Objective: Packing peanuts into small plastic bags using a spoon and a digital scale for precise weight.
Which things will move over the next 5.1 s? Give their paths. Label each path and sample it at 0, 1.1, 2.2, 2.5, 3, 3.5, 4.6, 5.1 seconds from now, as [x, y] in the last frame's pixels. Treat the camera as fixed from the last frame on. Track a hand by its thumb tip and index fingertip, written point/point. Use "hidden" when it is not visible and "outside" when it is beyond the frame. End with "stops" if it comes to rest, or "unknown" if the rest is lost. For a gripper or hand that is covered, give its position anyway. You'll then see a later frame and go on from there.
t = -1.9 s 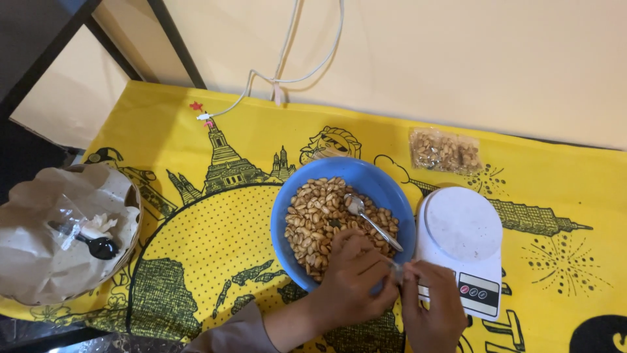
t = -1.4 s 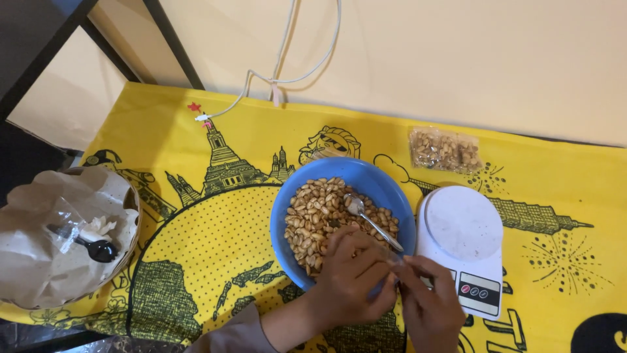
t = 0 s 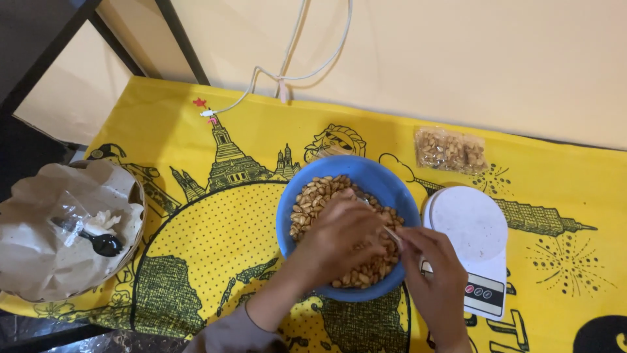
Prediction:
metal spoon: [386, 228] [377, 218] [395, 213] [367, 221] [378, 220] [391, 222] [387, 225] [384, 225]
small clear plastic bag: [382, 230] [324, 195] [343, 199] [348, 209] [357, 207] [351, 204] [356, 208] [359, 209]
left hand: [384, 251]/[385, 229] [344, 204]/[335, 180] [351, 219]/[344, 178] [359, 226]/[355, 193] [350, 218]/[337, 169] [347, 211]/[339, 178] [350, 212]/[348, 199] [348, 212]/[351, 199]
right hand: [401, 247]/[398, 230] [388, 211]/[377, 207] [428, 211]/[409, 211] [384, 221]/[373, 214] [414, 224]/[398, 220] [433, 233]/[420, 226] [427, 238]/[415, 230] [426, 235]/[412, 230]

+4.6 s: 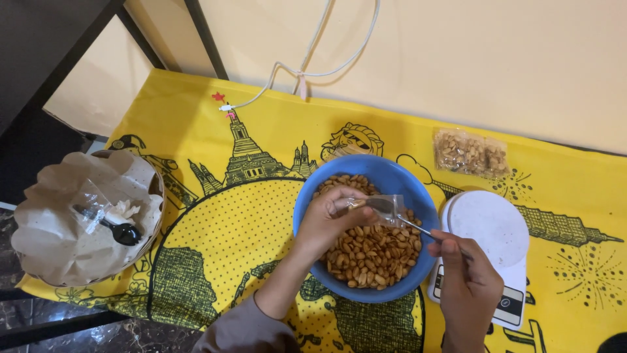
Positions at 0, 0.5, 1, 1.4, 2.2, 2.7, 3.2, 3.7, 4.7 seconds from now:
metal spoon: [415, 227] [411, 226] [418, 226] [417, 227] [419, 231] [433, 250] [433, 240] [429, 245] [423, 243]
small clear plastic bag: [376, 208] [380, 209] [380, 206] [379, 207] [383, 217] [384, 228] [388, 223] [383, 225] [386, 229]
left hand: [371, 212]/[368, 198] [368, 211]/[371, 198] [361, 203]/[365, 193] [360, 201]/[364, 188] [367, 209]/[374, 204] [369, 216]/[375, 208] [372, 226]/[379, 209] [371, 223]/[379, 197] [373, 227]/[383, 203]
right hand: [450, 241]/[437, 233] [449, 239]/[434, 233] [455, 241]/[439, 235] [455, 244]/[439, 236] [459, 242]/[441, 238] [479, 252]/[454, 255] [473, 250]/[454, 247] [471, 253]/[452, 252] [464, 255]/[446, 250]

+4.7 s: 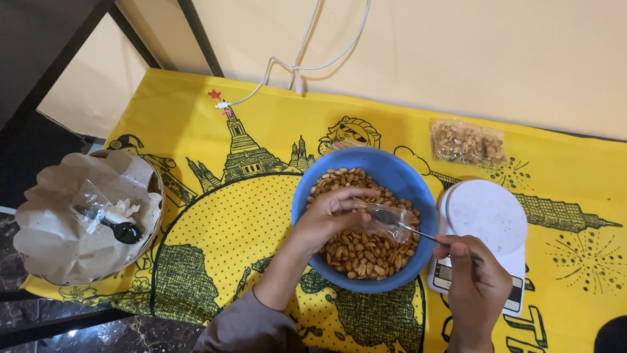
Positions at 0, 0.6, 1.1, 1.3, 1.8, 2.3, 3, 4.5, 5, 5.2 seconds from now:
metal spoon: [419, 232] [429, 234] [398, 235] [394, 237] [407, 237] [456, 230] [429, 221] [428, 231] [431, 232] [438, 232]
small clear plastic bag: [382, 220] [358, 189] [349, 184] [347, 179] [351, 189] [363, 202] [371, 212] [377, 215] stops
left hand: [369, 219]/[379, 194] [353, 197]/[354, 185] [340, 180]/[346, 163] [357, 197]/[347, 162] [365, 208]/[353, 169] [375, 219]/[371, 187] [378, 230]/[379, 201] [371, 214]/[371, 190] stops
right hand: [460, 243]/[442, 239] [466, 236]/[452, 233] [424, 234]/[409, 234] [417, 238]/[403, 236] [434, 233]/[418, 235] [503, 228]/[480, 232] [466, 216]/[447, 220] [468, 226]/[448, 229] [471, 231]/[450, 231] [480, 232]/[459, 232]

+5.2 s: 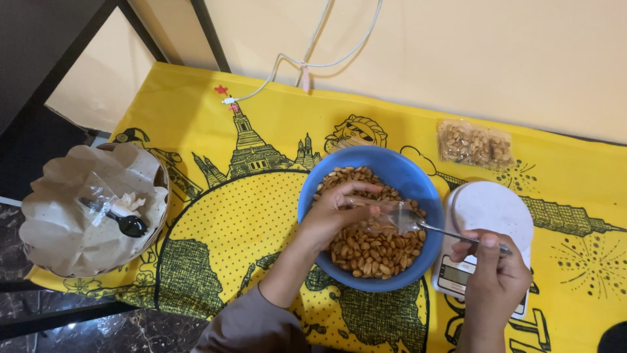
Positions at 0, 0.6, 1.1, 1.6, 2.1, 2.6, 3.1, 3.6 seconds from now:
metal spoon: [446, 232] [433, 231] [431, 230] [436, 230] [417, 246] [434, 240] [425, 244] [422, 230]
small clear plastic bag: [387, 217] [383, 215] [385, 216] [388, 219] [375, 238] [370, 235] [373, 238] [354, 202]
left hand: [378, 211]/[381, 191] [378, 214]/[381, 190] [378, 214]/[380, 204] [378, 214]/[383, 203] [369, 208]/[377, 233] [379, 218]/[393, 236] [381, 221]/[382, 232] [352, 185]/[357, 181]
right hand: [489, 234]/[467, 233] [473, 234]/[451, 234] [470, 235]/[447, 234] [477, 235]/[453, 233] [462, 244]/[439, 247] [477, 242]/[453, 243] [463, 254]/[446, 246] [452, 225]/[435, 232]

